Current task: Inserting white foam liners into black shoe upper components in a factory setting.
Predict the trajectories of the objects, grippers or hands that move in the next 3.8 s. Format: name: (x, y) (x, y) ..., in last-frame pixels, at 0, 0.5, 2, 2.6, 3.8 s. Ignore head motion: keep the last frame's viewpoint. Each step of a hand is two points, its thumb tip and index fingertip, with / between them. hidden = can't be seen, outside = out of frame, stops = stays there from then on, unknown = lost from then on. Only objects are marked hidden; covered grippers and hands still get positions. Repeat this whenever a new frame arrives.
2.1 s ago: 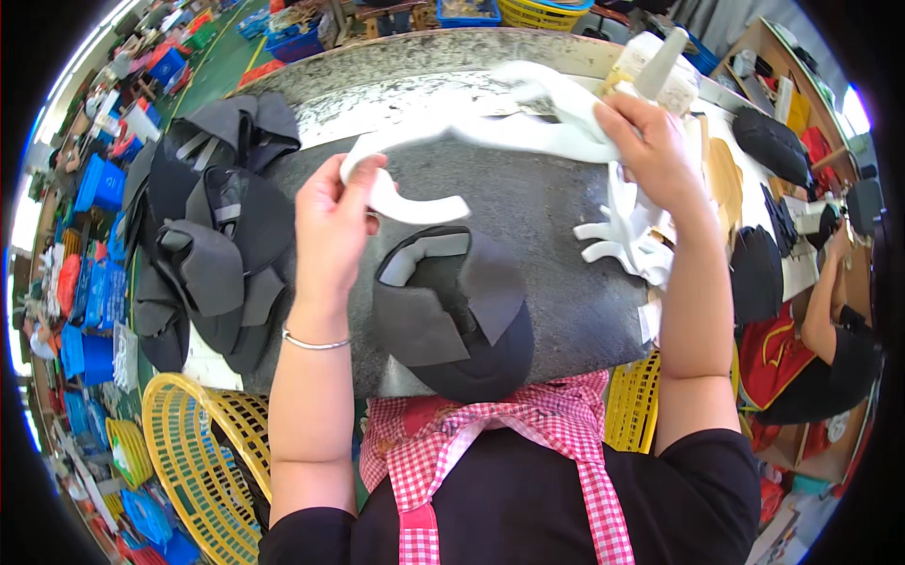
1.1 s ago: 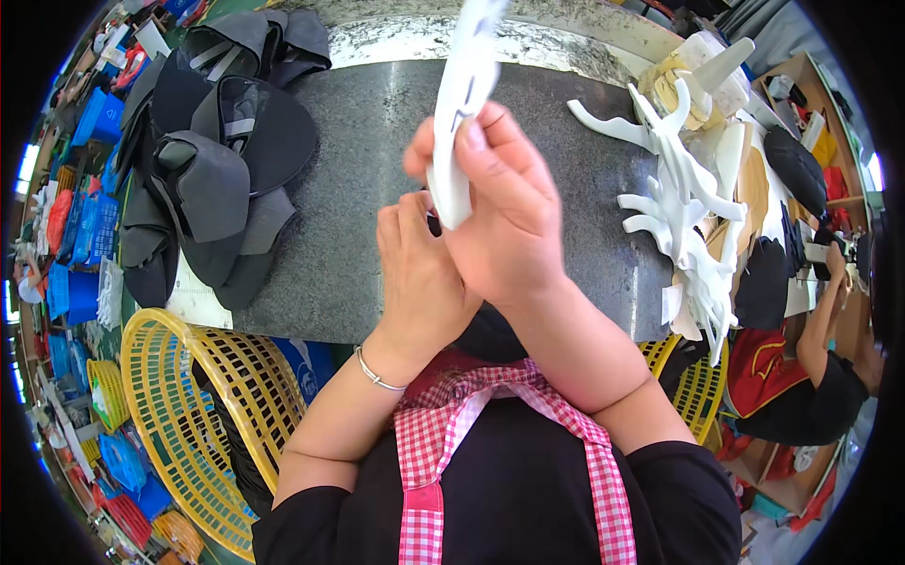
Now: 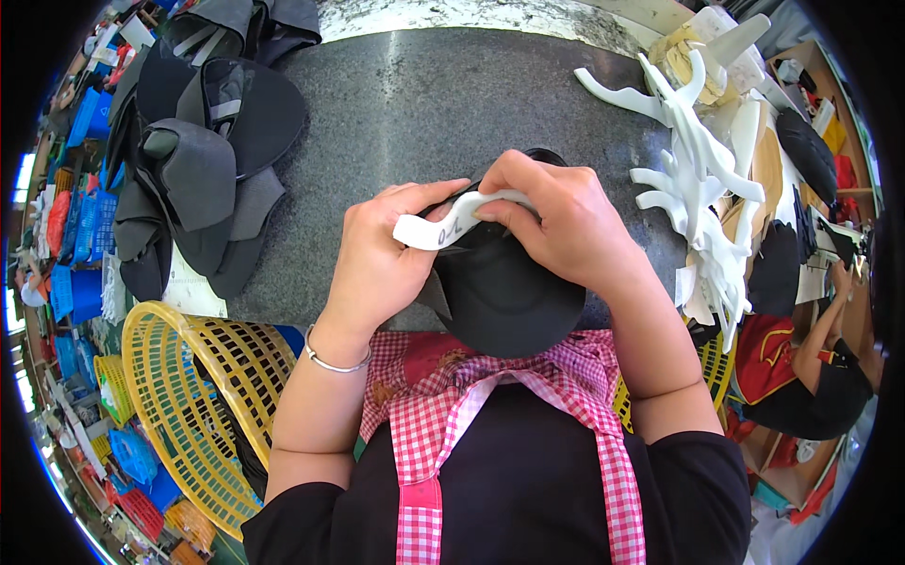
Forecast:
curved white foam liner strip: (467, 209) (464, 210) (488, 226) (482, 247) (467, 281)
black shoe upper with grey lining: (502, 282) (503, 278) (528, 287) (508, 291) (529, 284)
left hand: (451, 213)/(462, 187) (446, 219)/(459, 193) (456, 243)/(480, 201) (484, 227)/(464, 204) (476, 210)/(471, 195)
right hand: (488, 205)/(502, 188) (484, 216)/(494, 195) (517, 210)/(524, 201) (501, 214)/(505, 199) (509, 201)/(530, 198)

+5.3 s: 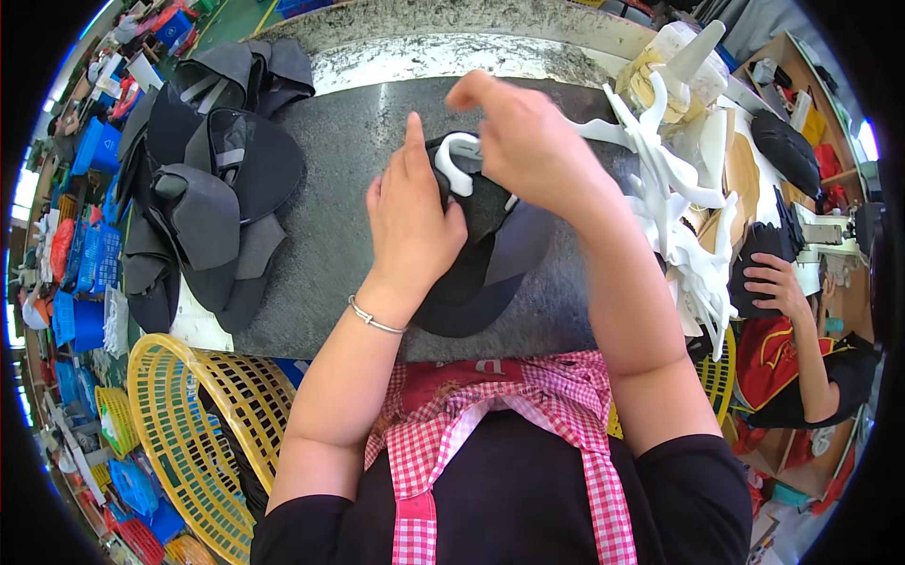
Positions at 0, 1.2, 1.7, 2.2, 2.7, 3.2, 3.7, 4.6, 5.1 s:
curved white foam liner strip: (452, 150) (412, 211) (424, 206) (471, 204) hidden hidden hidden hidden hidden
black shoe upper with grey lining: (481, 254) (443, 287) (444, 281) (436, 311) (462, 98) (507, 157) (484, 185) (475, 183) (474, 174)
left hand: (444, 197)/(414, 119) (416, 229)/(419, 200) (408, 218)/(418, 199) (368, 199)/(377, 159) (389, 188)/(353, 122) (437, 173)/(435, 168) (420, 166)/(454, 166) (432, 120)/(455, 131) (426, 117)/(422, 144)
right hand: (497, 122)/(468, 100) (444, 194)/(443, 188) (451, 187)/(453, 178) (514, 125)/(497, 152) (455, 90)/(414, 66) (479, 137)/(446, 125) (507, 204)/(494, 182) (447, 241)/(441, 188) (466, 223)/(457, 185)

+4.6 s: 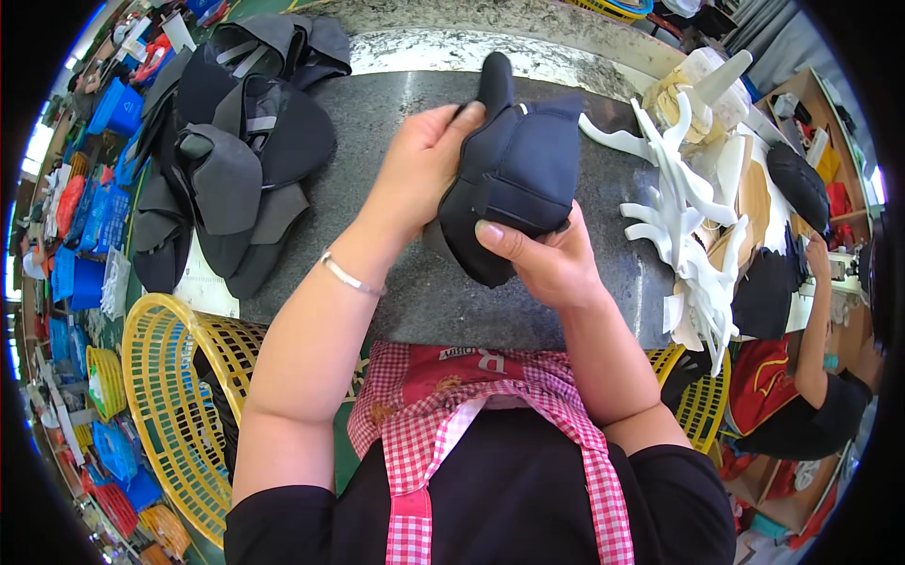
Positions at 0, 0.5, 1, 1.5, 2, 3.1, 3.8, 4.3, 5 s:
black shoe upper with grey lining: (512, 181) (512, 172) (519, 137) (498, 181) (468, 174) (478, 271) (482, 266) (486, 232) (482, 212)
left hand: (479, 112)/(497, 127) (472, 109)/(462, 135) (508, 189)/(488, 147) (434, 110)/(449, 120) (379, 70)/(421, 100) (505, 129)/(485, 145) (502, 129)/(481, 137) (470, 177)/(481, 173) (449, 217)/(501, 180)
right hand: (478, 232)/(479, 180) (499, 218)/(494, 180) (535, 175)/(525, 134) (477, 211)/(480, 128) (488, 205)/(474, 179) (512, 258)/(482, 211) (504, 247)/(493, 199) (531, 217)/(507, 171) (514, 203)/(497, 163)

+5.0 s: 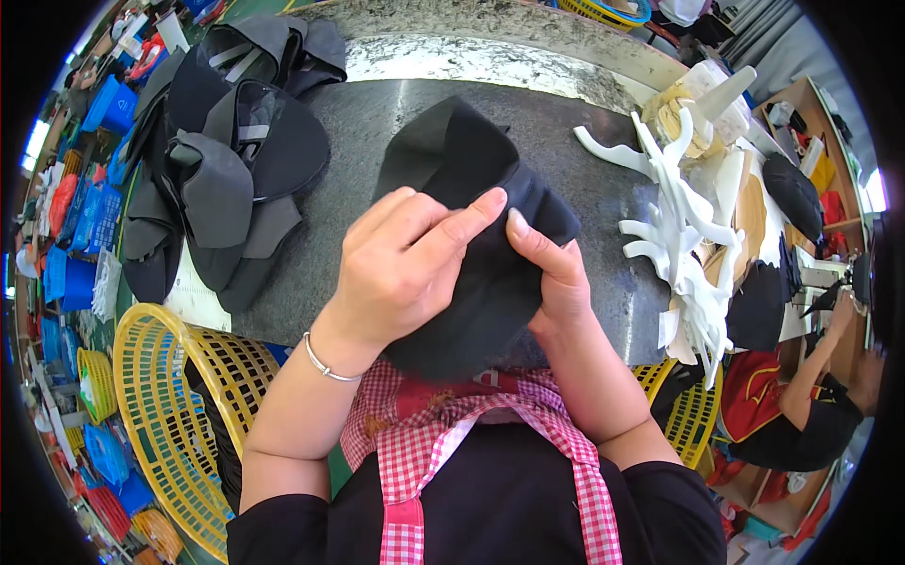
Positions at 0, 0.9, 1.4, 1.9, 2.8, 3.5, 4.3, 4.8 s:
black shoe upper with grey lining: (478, 233) (510, 209) (519, 135) (516, 149) (512, 192) (507, 214) (543, 196) (565, 195)
left hand: (444, 237)/(499, 201) (497, 254)/(494, 226) (452, 169)/(439, 153) (502, 177)/(500, 150) (479, 169)/(472, 150) (507, 160)/(475, 165) (514, 239)/(516, 193) (541, 263)/(528, 231)
right hand: (511, 224)/(494, 181) (497, 243)/(504, 177) (580, 131)/(551, 97) (566, 144)/(541, 106) (581, 177)/(540, 155) (504, 255)/(503, 198) (566, 231)/(560, 185) (580, 221)/(555, 196)

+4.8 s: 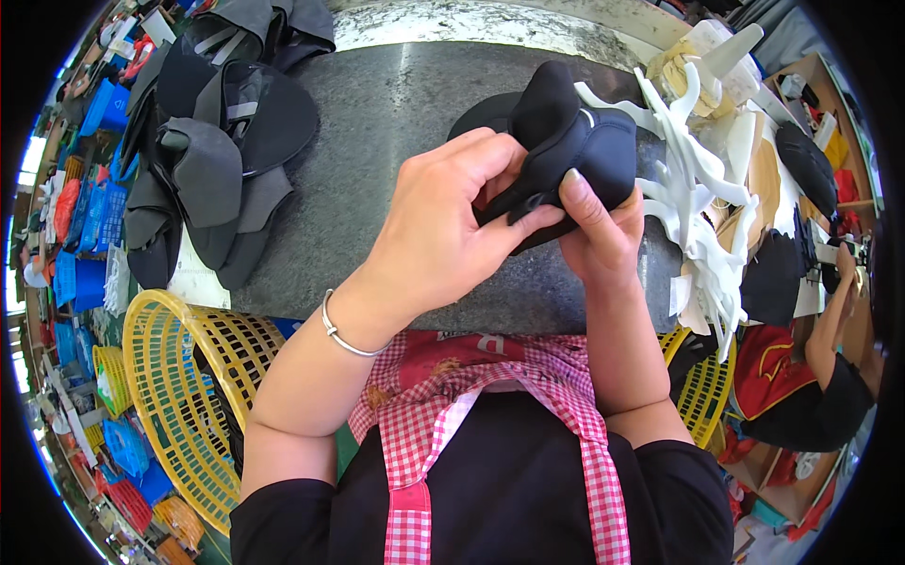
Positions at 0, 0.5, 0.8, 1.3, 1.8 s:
black shoe upper with grey lining: (559, 148) (530, 147) (551, 137) (536, 161) (529, 167)
left hand: (537, 222)/(520, 187) (493, 235)/(502, 209) (470, 252)/(482, 170) (456, 124)/(440, 143) (451, 157)/(485, 131)
right hand: (575, 175)/(549, 150) (590, 106)/(532, 110) (565, 164)/(556, 125) (498, 239)/(497, 190) (566, 209)/(545, 155)

